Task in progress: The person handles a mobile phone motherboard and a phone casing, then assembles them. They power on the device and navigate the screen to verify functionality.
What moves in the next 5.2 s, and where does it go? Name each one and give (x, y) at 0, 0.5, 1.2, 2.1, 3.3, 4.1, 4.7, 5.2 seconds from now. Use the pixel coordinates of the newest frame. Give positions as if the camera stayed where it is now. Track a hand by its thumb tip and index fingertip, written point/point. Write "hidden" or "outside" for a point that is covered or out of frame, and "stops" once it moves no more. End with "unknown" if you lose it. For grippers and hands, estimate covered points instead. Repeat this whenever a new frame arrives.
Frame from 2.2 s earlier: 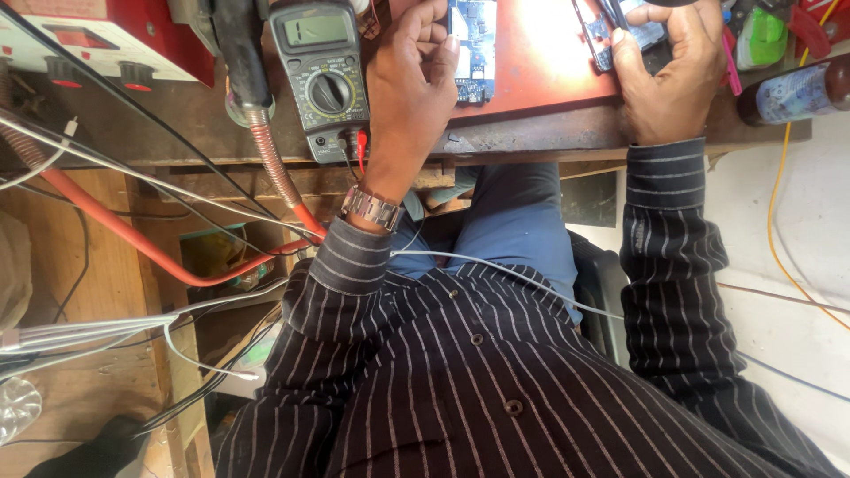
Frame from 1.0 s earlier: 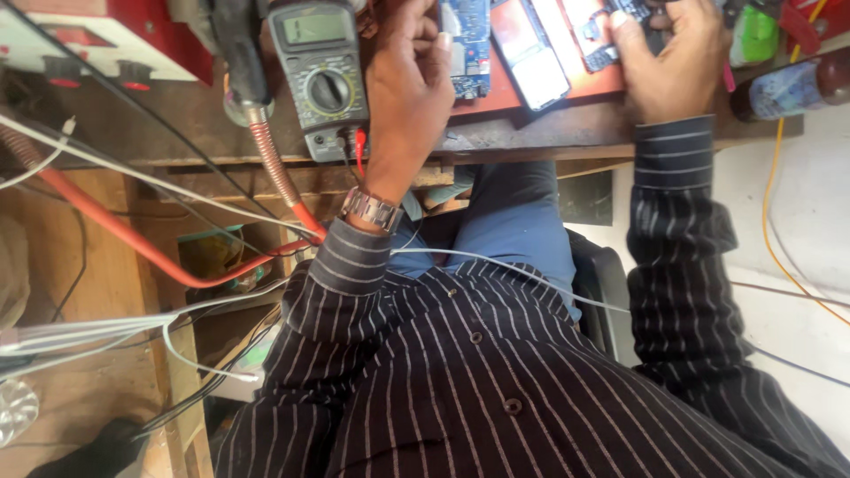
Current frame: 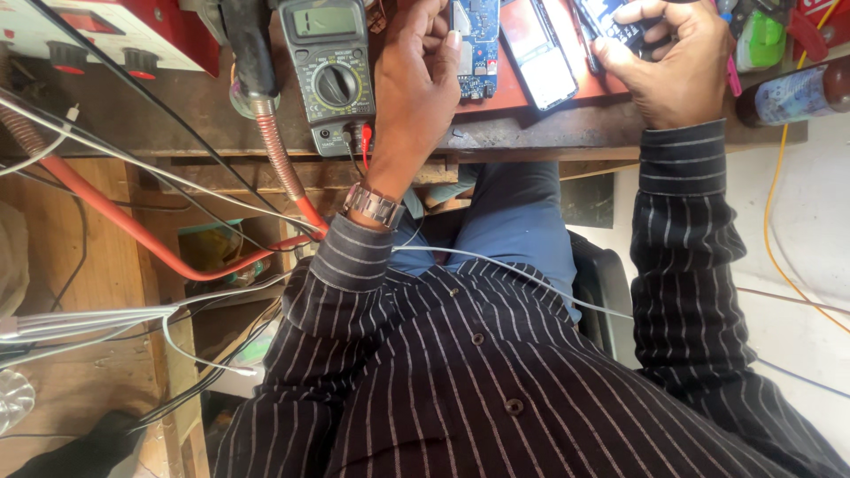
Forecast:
dark blue phone back casing: (602, 27) (600, 26) (596, 25) (601, 27) (604, 24) (605, 11) outside outside
flat black phone battery: (614, 23) (610, 24) (609, 24) (606, 30) hidden (585, 43) (554, 75) (550, 72)
left hand: (454, 37)/outside (455, 36)/outside (455, 36)/outside (459, 37)/outside (464, 40)/(456, 2) (456, 28)/(456, 6) (433, 22)/(435, 13) (441, 30)/(445, 20)
right hand: (607, 50)/(628, 29) (607, 58)/(631, 28) (605, 56)/(632, 32) (616, 67)/outside (629, 44)/(634, 4) (606, 15)/(587, 6) (535, 87)/(556, 61) (530, 85)/(548, 41)

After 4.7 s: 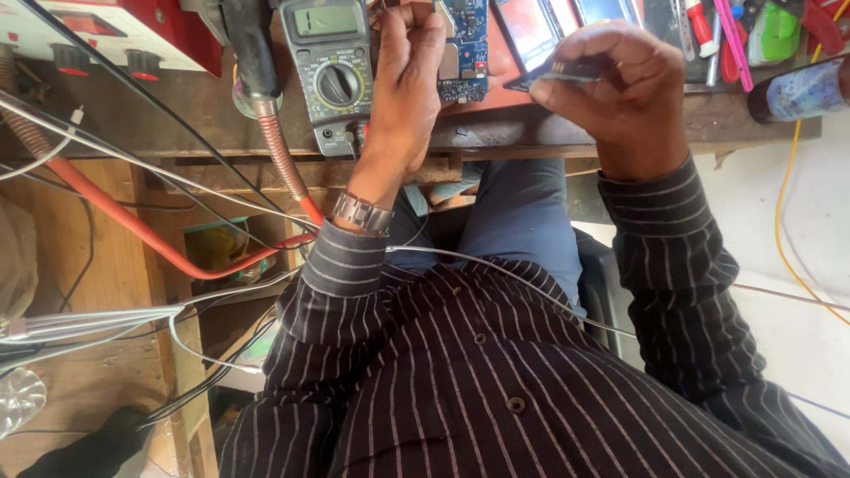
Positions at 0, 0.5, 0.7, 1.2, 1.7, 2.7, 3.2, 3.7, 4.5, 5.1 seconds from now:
blue phone motherboard with screen and white keypad: (464, 39) (473, 28) (470, 22) (479, 40) (482, 41) (491, 40) (489, 45) (490, 40) stops
flat black phone battery: (558, 74) (553, 73) (538, 63) (520, 52) (489, 41) (496, 49) (500, 50) (504, 53) hidden hidden
left hand: (435, 21)/(437, 12) (443, 29)/(447, 19) (442, 33)/(447, 20) (452, 48)/(460, 21) (448, 44)/(469, 16) (460, 56)/(475, 7) (466, 66)/(476, 16) (479, 67)/(481, 12) (494, 75)/outside (502, 70)/outside
right hand: (538, 87)/(560, 61) (534, 85)/(551, 40) (529, 99)/(535, 46) (525, 46)/(549, 2) (487, 34)/outside (494, 44)/outside (492, 82)/(497, 1) (482, 130)/(505, 7) (511, 123)/(527, 4) (518, 66)/(512, 41)

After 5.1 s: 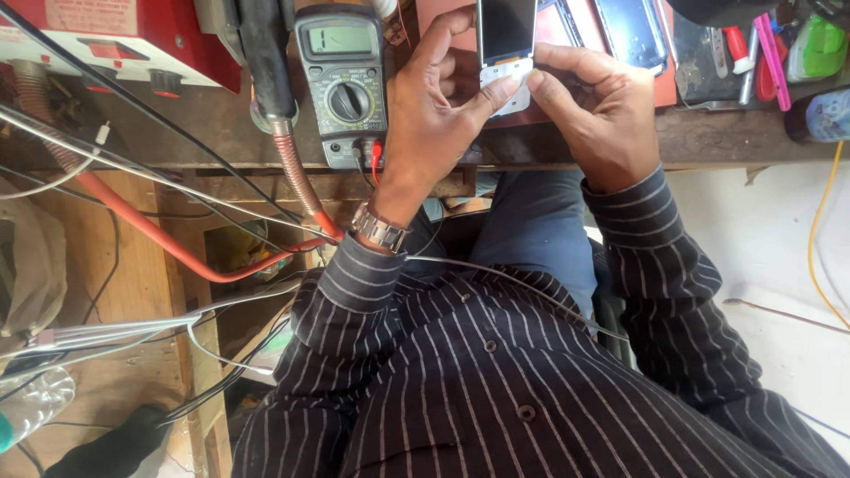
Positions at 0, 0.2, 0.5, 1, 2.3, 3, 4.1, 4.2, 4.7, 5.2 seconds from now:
left hand: (517, 82)/(485, 11) (511, 87)/(480, 18) (506, 91)/(475, 23) (507, 88)/(475, 24) (505, 86)/(480, 35) stops
right hand: (533, 79)/(528, 54) (527, 84)/(521, 63) (524, 87)/(519, 66) (527, 85)/(521, 66) (524, 84)/(520, 66) (526, 81)/(518, 63) (525, 82)/(519, 64) (525, 82)/(519, 63) (525, 83)/(519, 65) (527, 87)/(520, 74)

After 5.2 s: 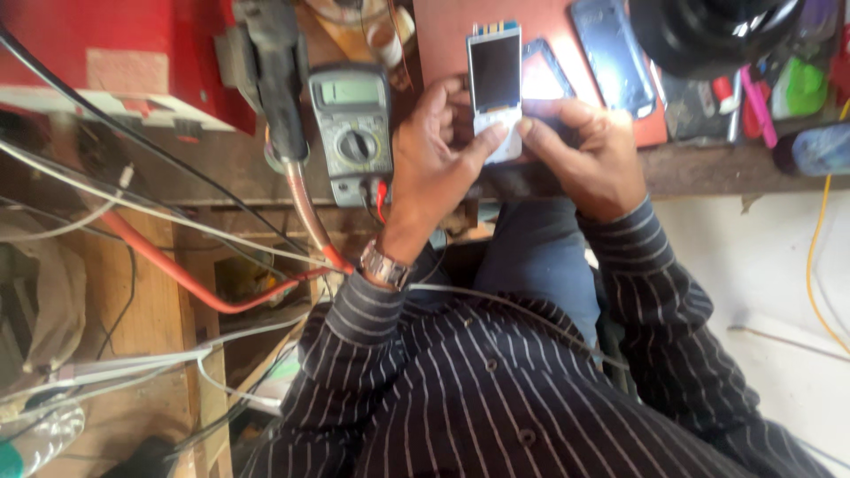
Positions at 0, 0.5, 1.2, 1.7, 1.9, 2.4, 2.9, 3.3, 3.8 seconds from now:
blue phone motherboard with screen and white keypad: (497, 96) (498, 95) (496, 97) (495, 96) (495, 94) (495, 95) (494, 92) (486, 91) (473, 58)
left hand: (502, 125)/(479, 81) (505, 123)/(484, 84) (501, 127)/(474, 82) (500, 126)/(474, 82) (500, 125)/(473, 82) (502, 125)/(475, 81) (499, 124)/(473, 77) (494, 121)/(469, 75) (474, 81)/(443, 29)
right hand: (525, 127)/(518, 115) (526, 126)/(519, 111) (521, 129)/(517, 109) (521, 127)/(517, 108) (521, 125)/(518, 106) (522, 127)/(516, 106) (520, 124)/(515, 106) (516, 122)/(512, 102) (500, 74)/(504, 63)

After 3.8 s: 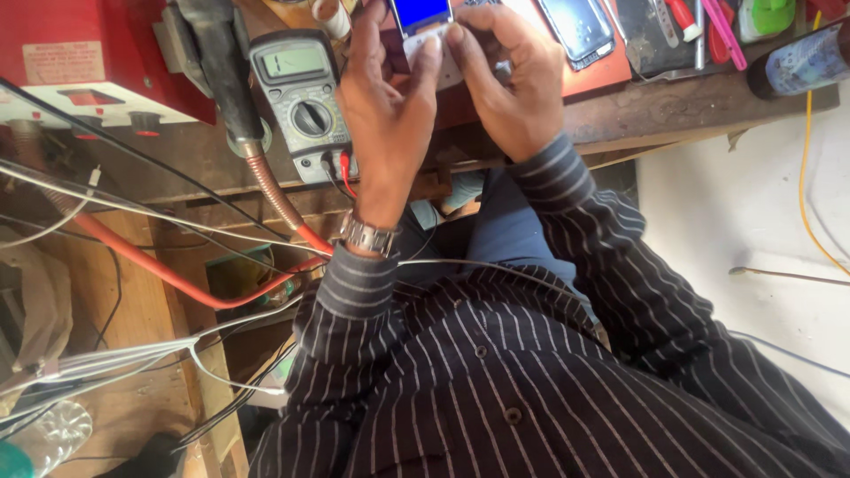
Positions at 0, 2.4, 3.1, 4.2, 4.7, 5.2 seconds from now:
blue phone motherboard with screen and white keypad: (426, 19) (431, 61) (438, 60) (436, 72) (436, 71) (443, 75)
left hand: (431, 43)/outside (430, 68)/(391, 19) (436, 76)/(395, 27) (432, 96)/(418, 93) (429, 88)/(417, 94) (438, 85)/(420, 98)
right hand: (455, 32)/(457, 20) (461, 50)/(460, 46) (461, 61)/(459, 45) (462, 78)/(463, 53) (462, 81)/(465, 60) (470, 82)/(475, 66)

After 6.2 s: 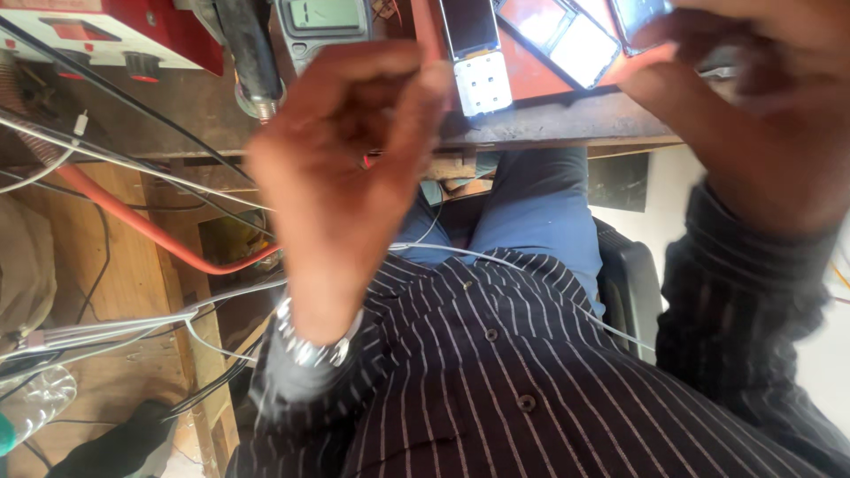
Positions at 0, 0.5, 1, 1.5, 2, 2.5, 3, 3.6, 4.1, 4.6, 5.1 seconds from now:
blue phone motherboard with screen and white keypad: (475, 46) (475, 46) (475, 46) (471, 43) (465, 37) (466, 37) (467, 38) (466, 39) (469, 27) (477, 28) (488, 40)
left hand: (434, 82)/(411, 74) outside/(248, 462) (507, 47)/(467, 19) (458, 49)/(426, 6) (469, 39)/(421, 11) (470, 49)/(430, 10) (470, 60)/(432, 6) (470, 63)/(430, 15) (472, 46)/(433, 2) (469, 51)/(444, 7) (477, 65)/(498, 22)

